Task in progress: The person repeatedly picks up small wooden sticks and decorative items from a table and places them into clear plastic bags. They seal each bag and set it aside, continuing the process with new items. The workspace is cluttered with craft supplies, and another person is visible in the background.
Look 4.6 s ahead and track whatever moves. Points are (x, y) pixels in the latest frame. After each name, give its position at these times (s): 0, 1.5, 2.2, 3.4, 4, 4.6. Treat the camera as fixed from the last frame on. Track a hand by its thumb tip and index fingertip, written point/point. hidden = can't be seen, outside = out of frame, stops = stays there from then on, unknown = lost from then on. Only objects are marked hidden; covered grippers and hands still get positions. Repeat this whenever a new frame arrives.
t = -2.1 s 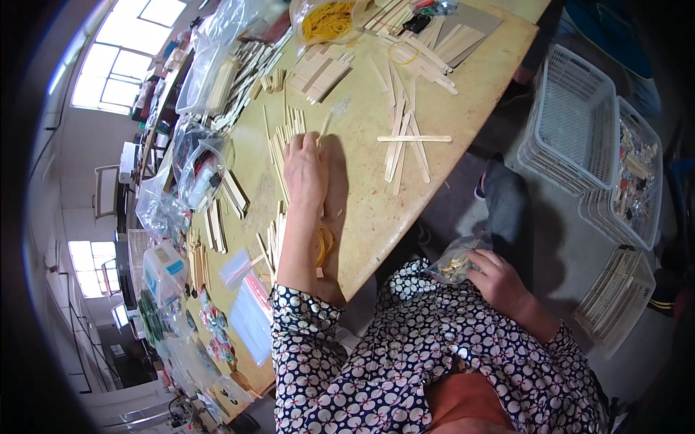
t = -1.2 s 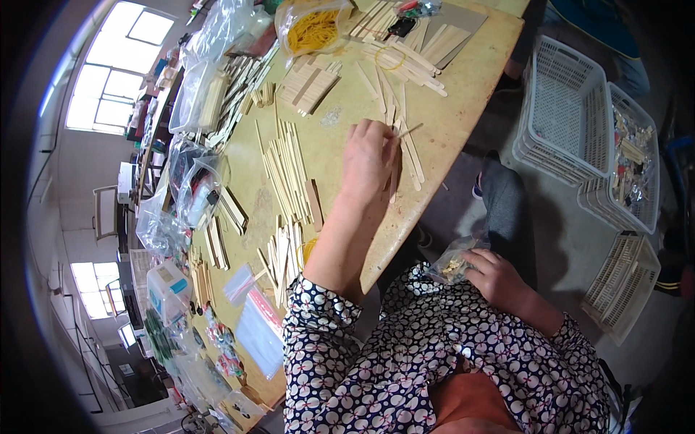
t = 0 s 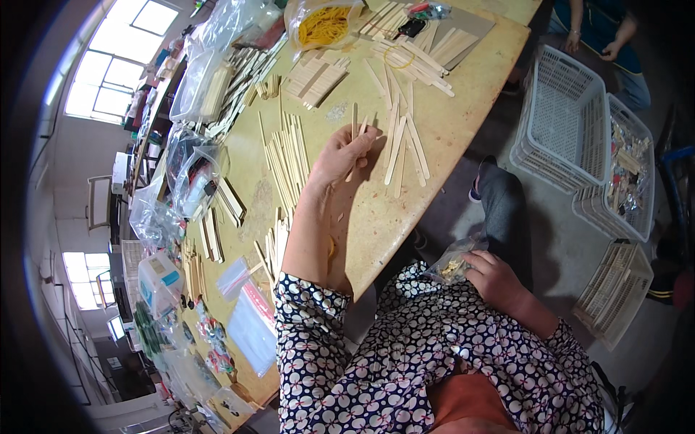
bunch of flat wooden sticks: (363, 132) (371, 131) (398, 131) (371, 145) (359, 100) (346, 104)
left hand: (372, 132)/(372, 137) (372, 135)/(379, 140) (402, 150)/(389, 150) (367, 161)/(356, 157) (372, 106)/(352, 115) (348, 115)/(343, 123)

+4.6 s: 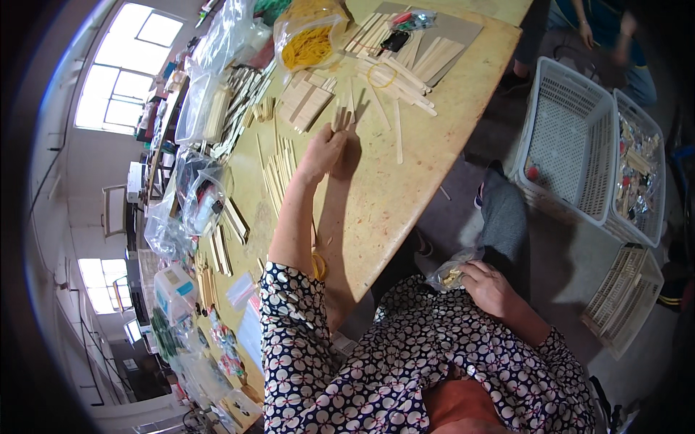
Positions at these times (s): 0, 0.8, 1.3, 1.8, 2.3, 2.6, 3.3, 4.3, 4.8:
clear zip bag of craft parts: (453, 273) (455, 271) (453, 270) (447, 273) (442, 288) (453, 290) (446, 286) (432, 285) (433, 279)
bunch of flat wooden sticks: (342, 119) (339, 106) (327, 116) (323, 197) (327, 295) (400, 301) (444, 285) hidden hidden
yellow rubber band: hidden hidden hidden hidden hidden hidden hidden (315, 267) (292, 265)
left hand: (343, 132)/(340, 139) (347, 110)/(330, 113) (335, 117)/(336, 121) (330, 179)/(333, 175) (301, 283)/(332, 291) (421, 302)/(420, 292) (445, 316)/(427, 266) (313, 288)/(310, 280) (287, 269)/(287, 267)
right hand: (470, 287)/(463, 277) (470, 286)/(468, 280) (471, 285)/(468, 280) (476, 289)/(469, 280) (474, 304)/(466, 295) (461, 302)/(453, 293) (473, 303)/(464, 294) (465, 290)/(459, 286) (464, 287)/(459, 285)

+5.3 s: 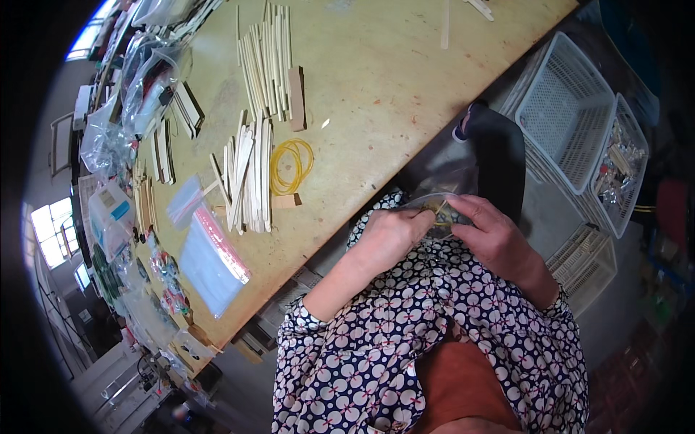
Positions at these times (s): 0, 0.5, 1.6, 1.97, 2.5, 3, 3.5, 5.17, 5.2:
clear zip bag of craft parts: (443, 209) (446, 211) (467, 231) (444, 203) (449, 209) (464, 204) (458, 201) (431, 197) (431, 196)
black battery holder with wires: (166, 95) (166, 95) (177, 89) (129, 117) (454, 236) hidden hidden hidden hidden
left hand: (429, 229)/(425, 224) (424, 236)/(431, 223) (174, 97)/(175, 84) (126, 118)/(128, 111) (432, 243)/(457, 226) (449, 223)/(458, 198) (424, 207)/(435, 192) (395, 187)/(423, 200) (391, 186)/(420, 199)
right hand: (465, 235)/(461, 226) (473, 237)/(468, 228) (489, 232)/(485, 229) (478, 228)/(474, 223) (476, 238)/(469, 229) (480, 232)/(478, 224) (489, 222)/(488, 212) (460, 213)/(461, 209) (463, 213)/(464, 210)

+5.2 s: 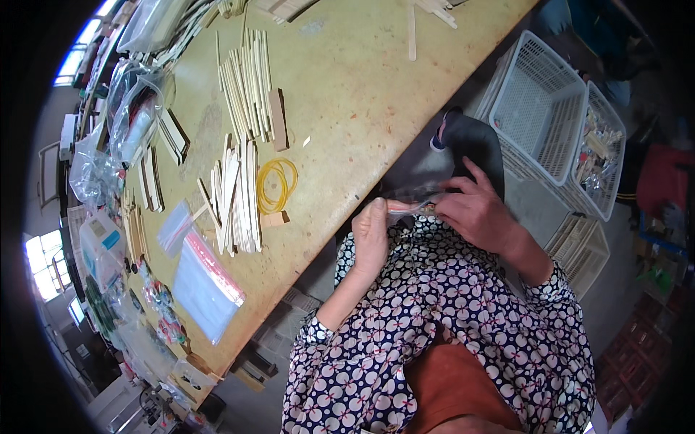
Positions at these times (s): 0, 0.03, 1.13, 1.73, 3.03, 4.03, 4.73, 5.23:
clear zip bag of craft parts: (414, 204) (413, 203) (424, 202) (447, 215) (428, 204) (412, 93) (438, 93) (440, 91)
small packet of colorful parts: hidden hidden hidden hidden (150, 297) (150, 297) (163, 328) (160, 338)
left hand: (378, 198)/(406, 208) (374, 197)/(404, 208) (393, 199)/(399, 188) (403, 245)/(400, 244) (424, 188)/(416, 156) (190, 253)/(168, 243) (178, 323)/(164, 325) (185, 305)/(173, 303)
right hand: (444, 216)/(444, 212) (447, 216)/(447, 212) (457, 193)/(454, 191) (493, 181)/(489, 182) (465, 185)/(451, 160) (427, 55)/(416, 47) (457, 61)/(444, 63) (460, 59)/(448, 59)

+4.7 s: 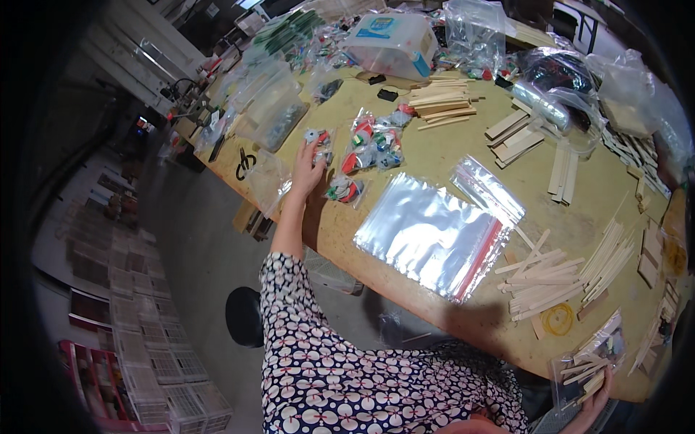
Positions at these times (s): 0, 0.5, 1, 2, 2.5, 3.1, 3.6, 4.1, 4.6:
clear zip bag of craft parts: (586, 365) (586, 363) (585, 362) (585, 367) (576, 363) (571, 356) (572, 348) (574, 342) (575, 352)
small packet of colorful parts: (345, 190) (354, 187) (335, 176) (315, 189) stops
left hand: (325, 159)/(315, 139) (363, 176)/(355, 156) (331, 184)/(336, 168) (379, 145)/(374, 128) (369, 159)/(375, 150) (362, 144)/(368, 137) (439, 177)/(453, 145) (537, 365)/(576, 363) (547, 372)/(578, 365)
right hand: (608, 369)/(605, 360) (608, 368)/(606, 360) (606, 370)/(605, 360) (608, 370)/(607, 362) (599, 367)/(601, 358) (598, 363)/(598, 351) (605, 360)/(607, 343) (598, 359)/(609, 341) (598, 366)/(604, 348)

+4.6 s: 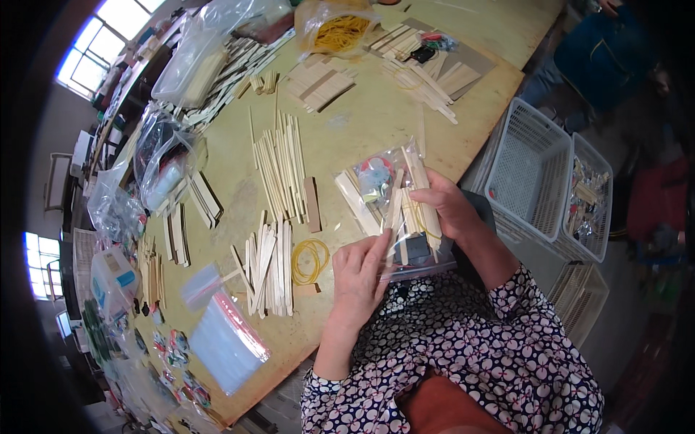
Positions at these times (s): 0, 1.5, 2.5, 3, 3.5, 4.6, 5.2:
clear zip bag of craft parts: (395, 213) (468, 236) (508, 221) (508, 192) stops
empty clear zip bag: (228, 343) (228, 343) (228, 343) (228, 343) (225, 342) (437, 257) (435, 256)
left hand: (389, 269)/(390, 232) (420, 302)/(436, 298) (385, 285)/(398, 270) (390, 291)/(391, 284) (237, 329)/(235, 337) (435, 300)/(428, 300) (434, 281)/(433, 277)
right hand: (413, 192)/(398, 174) (496, 241)/(486, 219) (528, 213)/(524, 210) (497, 230)/(490, 228) (499, 199)/(494, 193) (443, 283)/(451, 292) (435, 275)/(440, 282)

